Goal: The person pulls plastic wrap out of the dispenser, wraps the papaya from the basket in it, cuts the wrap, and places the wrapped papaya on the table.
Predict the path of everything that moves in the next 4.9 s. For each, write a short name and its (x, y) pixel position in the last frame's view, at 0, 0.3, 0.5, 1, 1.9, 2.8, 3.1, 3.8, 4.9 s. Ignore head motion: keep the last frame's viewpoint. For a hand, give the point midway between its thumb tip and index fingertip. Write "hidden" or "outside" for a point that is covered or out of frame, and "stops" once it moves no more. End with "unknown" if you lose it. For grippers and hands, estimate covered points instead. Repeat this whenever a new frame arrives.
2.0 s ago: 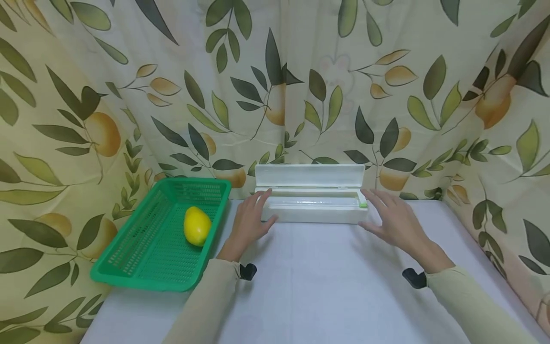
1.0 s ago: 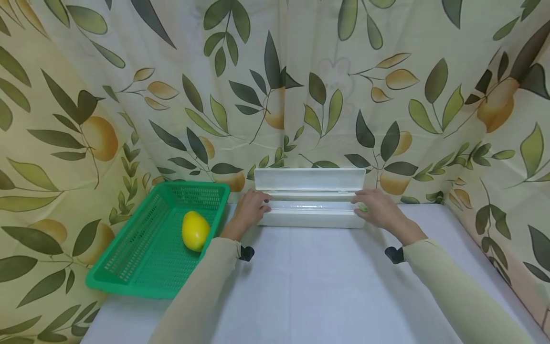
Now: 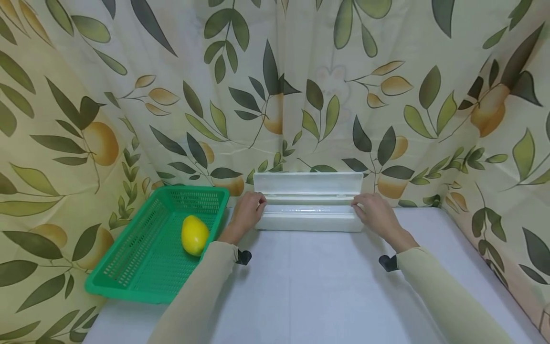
clear plastic wrap sheet: (309, 208) (309, 208) (310, 208) (309, 208) (309, 202) (310, 191) (309, 190) (310, 184) (311, 178)
left hand: (276, 204) (277, 206) (278, 208) (276, 206) (273, 193) (270, 180) (269, 175) (266, 161) (262, 149)
right hand: (361, 207) (361, 206) (361, 206) (361, 205) (366, 195) (372, 179) (373, 173) (378, 158) (389, 146)

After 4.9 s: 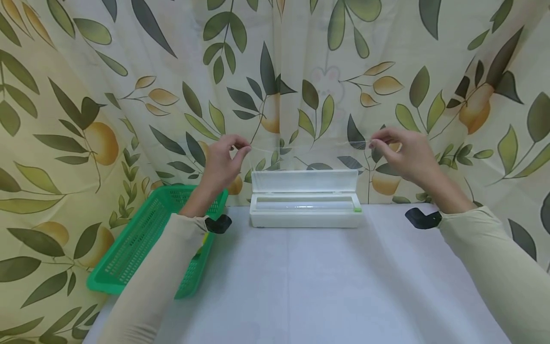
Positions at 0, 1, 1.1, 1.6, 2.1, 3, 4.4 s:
clear plastic wrap sheet: (308, 174) (312, 178) (312, 179) (313, 194) (315, 217) (312, 256) (308, 259)
left hand: (260, 147) (255, 156) (254, 159) (254, 186) (251, 223) (255, 293) (264, 309)
right hand: (382, 143) (399, 157) (400, 161) (407, 187) (407, 229) (395, 304) (372, 312)

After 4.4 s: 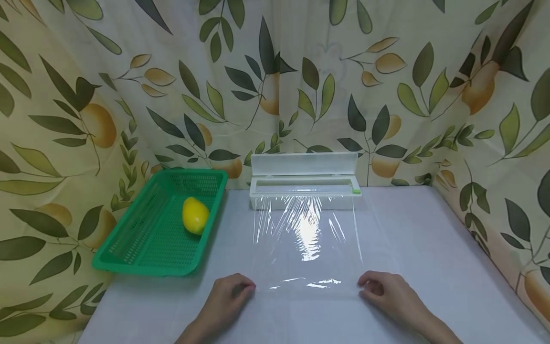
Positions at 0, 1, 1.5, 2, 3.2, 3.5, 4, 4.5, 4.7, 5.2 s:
yellow papaya: (195, 216) (195, 216) (195, 216) (195, 216) (196, 217) (196, 216) (195, 214) (197, 177) (211, 168) (264, 182)
left hand: (265, 288) (263, 283) (263, 278) (247, 233) (207, 200) (210, 206) (209, 204) (209, 171) (224, 165) (275, 180)

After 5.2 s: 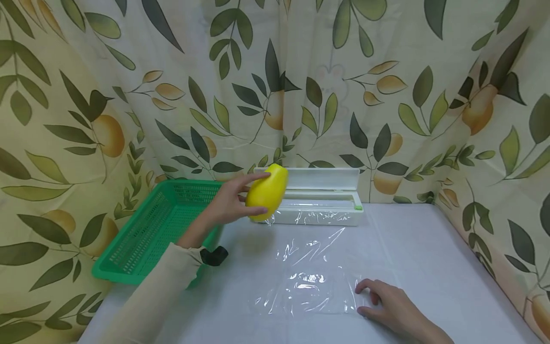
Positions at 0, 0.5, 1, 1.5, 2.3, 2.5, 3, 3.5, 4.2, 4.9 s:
yellow papaya: (266, 193) (293, 224) (305, 253) (306, 255) (308, 255) (308, 254) (302, 244) stops
left hand: (278, 192) (305, 228) (316, 258) (318, 260) (318, 258) (317, 257) (292, 259) (270, 295) (267, 308) (267, 287)
right hand: (365, 302) (364, 301) (364, 299) (364, 300) (364, 298) (364, 299) (369, 301) (368, 305) (376, 314) (379, 291)

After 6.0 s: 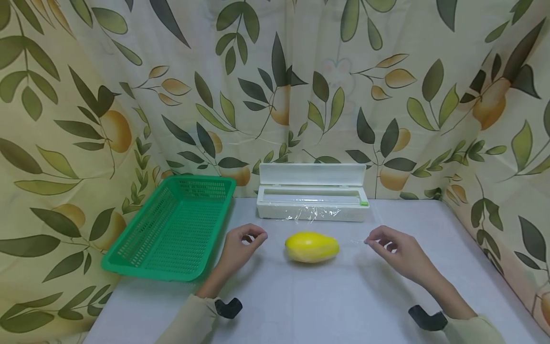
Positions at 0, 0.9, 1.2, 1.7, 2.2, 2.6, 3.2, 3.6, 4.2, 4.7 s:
left hand: (277, 234) (276, 219) (277, 216) (277, 216) (277, 222) stops
right hand: (375, 242) (372, 228) (370, 225) (366, 224) (365, 230) stops

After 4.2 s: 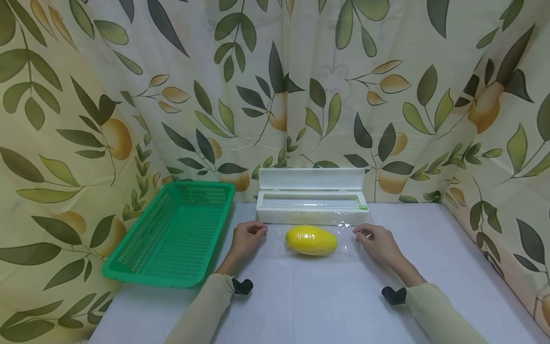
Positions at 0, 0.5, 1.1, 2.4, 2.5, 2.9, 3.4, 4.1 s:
left hand: (277, 228) (276, 227) (284, 222) (308, 236) (307, 234) (308, 230) stops
right hand: (364, 234) (365, 236) (357, 231) (332, 237) (332, 235) stops

